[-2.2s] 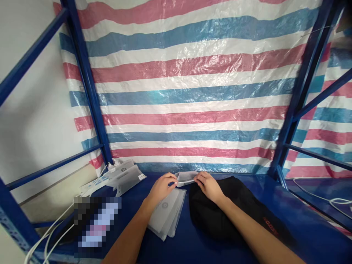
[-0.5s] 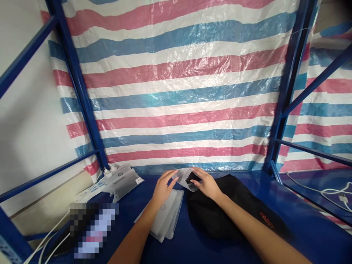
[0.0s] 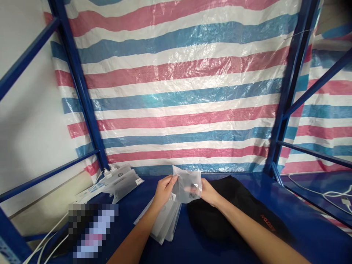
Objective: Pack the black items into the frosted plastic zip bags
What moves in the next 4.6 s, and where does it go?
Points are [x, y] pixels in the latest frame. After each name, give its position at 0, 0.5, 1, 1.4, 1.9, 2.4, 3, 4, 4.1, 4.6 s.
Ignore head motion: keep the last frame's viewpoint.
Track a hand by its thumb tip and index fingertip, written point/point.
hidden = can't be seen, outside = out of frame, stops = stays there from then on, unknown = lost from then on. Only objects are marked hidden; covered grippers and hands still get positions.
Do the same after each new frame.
frosted plastic zip bag: [187, 185] [170, 174] [169, 182] [173, 181] [177, 184] [177, 183] [172, 182] [166, 209] stops
black fabric cap with orange logo: [190, 189] [194, 180] [186, 190] [192, 180] [197, 174] [196, 173] [195, 174] [193, 174] [192, 174] [198, 175]
left hand: [177, 177]/[175, 188] [159, 170]/[164, 176] [159, 168]/[161, 170] [164, 170]/[162, 168] [172, 179]/[172, 170] [167, 176]/[169, 169] [165, 175]/[165, 166] [183, 170]/[185, 170] [186, 172]/[187, 168] [183, 163]/[178, 158]
right hand: [187, 192]/[185, 184] [199, 174]/[196, 176] [190, 189]/[187, 188] [195, 177]/[194, 178] [201, 169]/[201, 173] [201, 170]/[199, 172] [199, 172]/[197, 173] [201, 174]/[203, 173] [201, 173]/[202, 172] [204, 169]/[203, 168]

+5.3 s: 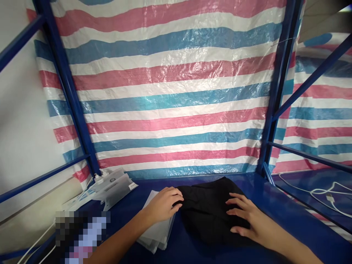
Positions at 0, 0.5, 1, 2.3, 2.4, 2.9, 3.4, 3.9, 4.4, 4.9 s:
black fabric cap with orange logo: [208, 205] [207, 188] [243, 202] [225, 215] stops
frosted plastic zip bag: [117, 191] [117, 191] [117, 191] [120, 191] [120, 192] [160, 182] [170, 180] [177, 180] [171, 179] [169, 178]
left hand: [183, 204]/[188, 204] [182, 168]/[184, 170] [191, 157]/[192, 162] [131, 186]/[127, 183] [133, 186]/[131, 181] [170, 197]/[175, 184] [158, 184]/[160, 183] [170, 189]/[172, 191] [156, 179]/[159, 180] [163, 182]/[167, 181]
right hand: [234, 226]/[227, 216] [243, 169]/[238, 165] unknown

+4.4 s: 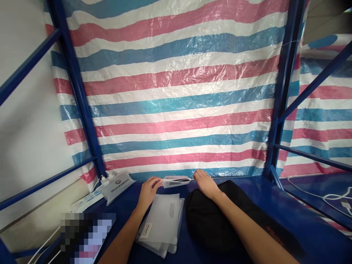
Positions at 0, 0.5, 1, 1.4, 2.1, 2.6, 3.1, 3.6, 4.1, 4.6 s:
frosted plastic zip bag: [177, 181] [174, 181] [177, 182] [175, 184] [161, 177] [163, 177] [162, 179] [158, 204] [168, 217] [168, 217]
black fabric cap with orange logo: hidden hidden [181, 185] [175, 185] [193, 180] [181, 193] [181, 196] [192, 180] [191, 183] [186, 186]
left hand: [161, 181]/[164, 183] [168, 184]/[172, 184] [172, 185]/[175, 185] [165, 179]/[169, 178] [152, 174]/[155, 174] [154, 173]/[154, 173] [149, 173]/[149, 172] [161, 183]/[161, 182] [170, 186]/[171, 179] [184, 201]/[180, 178]
right hand: [196, 178]/[192, 180] [186, 187]/[179, 185] [188, 185]/[179, 182] [183, 179]/[180, 175] [199, 170]/[193, 172] [186, 183]/[183, 184] [185, 188]/[184, 188] [199, 170]/[193, 172] [200, 169]/[192, 173] [194, 173]/[187, 176]

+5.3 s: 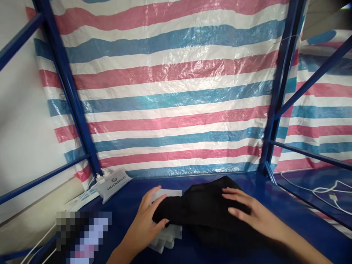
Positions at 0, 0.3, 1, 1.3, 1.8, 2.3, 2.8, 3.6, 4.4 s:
black fabric cap with orange logo: [198, 210] [196, 210] [233, 205] [228, 214] stops
frosted plastic zip bag: [114, 185] [114, 185] [114, 185] [114, 185] [117, 180] [143, 179] [173, 177] [182, 179] [173, 177]
left hand: [165, 217]/[168, 197] [169, 210]/[177, 207] [192, 164]/[194, 161] [153, 172]/[153, 169] [125, 178]/[118, 173] unknown
right hand: [231, 210]/[223, 194] [224, 220]/[216, 216] [236, 157]/[234, 155] [219, 169]/[218, 166] [182, 172]/[182, 174] [184, 173]/[182, 174] [182, 175]/[179, 175] [173, 190]/[172, 189] [190, 175]/[187, 176]

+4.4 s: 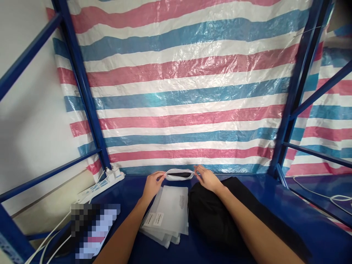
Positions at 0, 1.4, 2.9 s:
frosted plastic zip bag: [179, 175] [171, 170] [169, 208]
black fabric cap with orange logo: [181, 175] [194, 171] [187, 167]
left hand: [166, 174]/[168, 175] [159, 168]/[164, 170] [182, 169]/[182, 162]
right hand: [196, 173]/[193, 174] [196, 166]/[190, 168] [197, 163]/[194, 162]

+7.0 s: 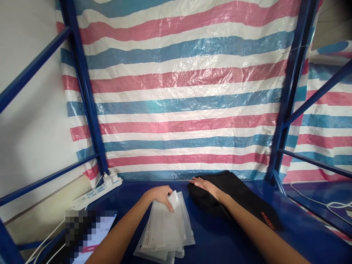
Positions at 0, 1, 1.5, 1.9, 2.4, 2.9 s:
frosted plastic zip bag: [168, 220] [166, 191] [167, 190] [168, 190] [168, 192] [168, 195]
stack of frosted zip bags: [165, 227] [166, 191] [167, 190] [168, 190] [168, 192] [168, 195]
left hand: [173, 213]/[168, 199] [155, 179]/[153, 182] [158, 180]/[157, 178] stops
right hand: [195, 185]/[189, 182] [176, 184]/[176, 181] [175, 187]/[177, 175] [176, 184]/[180, 169] [177, 185]/[175, 180] [178, 183]/[181, 185]

